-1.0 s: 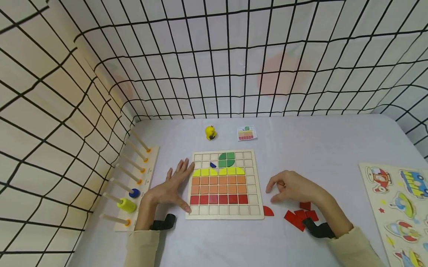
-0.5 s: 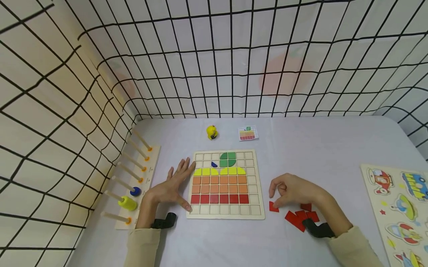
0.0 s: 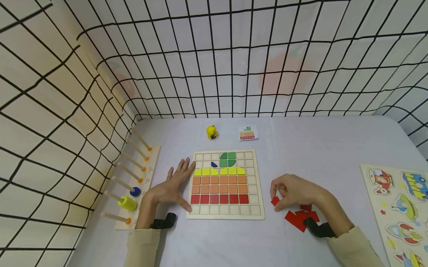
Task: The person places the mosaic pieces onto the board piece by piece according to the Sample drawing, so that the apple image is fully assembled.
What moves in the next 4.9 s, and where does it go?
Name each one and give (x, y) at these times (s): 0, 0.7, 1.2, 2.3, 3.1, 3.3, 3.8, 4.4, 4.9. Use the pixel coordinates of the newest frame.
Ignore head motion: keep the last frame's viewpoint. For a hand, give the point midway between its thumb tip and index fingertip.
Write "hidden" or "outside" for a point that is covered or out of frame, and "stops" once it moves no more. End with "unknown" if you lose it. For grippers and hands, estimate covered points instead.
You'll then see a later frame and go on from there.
red quarter-circle tile: (275, 201) (271, 197) (271, 199) (245, 210) stops
red square tile: (291, 217) (291, 217) (291, 217) (291, 217) (291, 217) (291, 217) (280, 199) (272, 198) (268, 194)
red square tile: (300, 224) (300, 224) (300, 224) (300, 224) (300, 224) (300, 224) (287, 207) (284, 206) (284, 206)
right hand: (276, 204) (273, 197) (271, 199) (245, 209) (280, 197) (296, 206) (287, 201) (276, 200) (273, 195)

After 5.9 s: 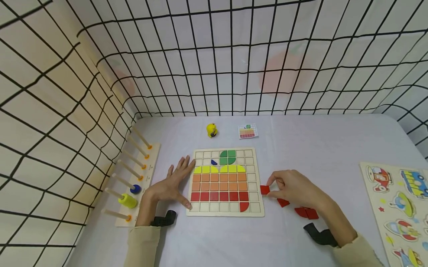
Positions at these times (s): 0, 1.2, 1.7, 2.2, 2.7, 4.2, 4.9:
red square tile: (265, 190) (234, 207) stops
red square tile: (284, 202) (284, 202) (284, 202) (274, 191) (270, 186) (224, 206) (224, 207)
right hand: (267, 194) (237, 206) (267, 195) (277, 194) (270, 188) (227, 206) (296, 197)

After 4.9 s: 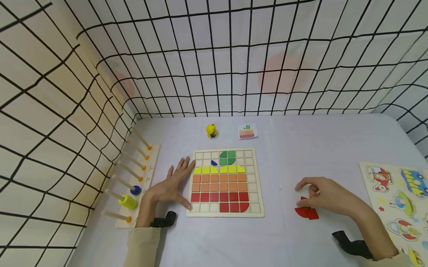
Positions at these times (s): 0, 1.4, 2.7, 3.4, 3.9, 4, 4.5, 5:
red square tile: (305, 201) (288, 196) (222, 199) (214, 207) stops
right hand: (296, 197) (290, 197) (224, 200) (219, 207) (233, 198) (249, 193) (307, 210) (312, 211)

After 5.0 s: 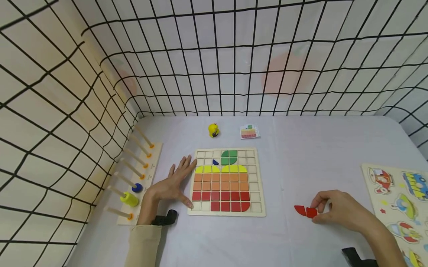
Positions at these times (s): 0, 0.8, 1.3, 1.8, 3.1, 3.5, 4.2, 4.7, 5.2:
red square tile: (312, 213) (238, 195) (208, 204) (206, 205) (205, 206) (205, 206) (205, 206) hidden hidden
red quarter-circle tile: (301, 210) (301, 210) (301, 210) (301, 210) (299, 207) (298, 208) (227, 199) (195, 206) (197, 206)
right hand: (313, 213) (244, 196) (212, 205) (211, 204) (302, 211) (303, 211) (233, 201) (201, 207) (201, 205)

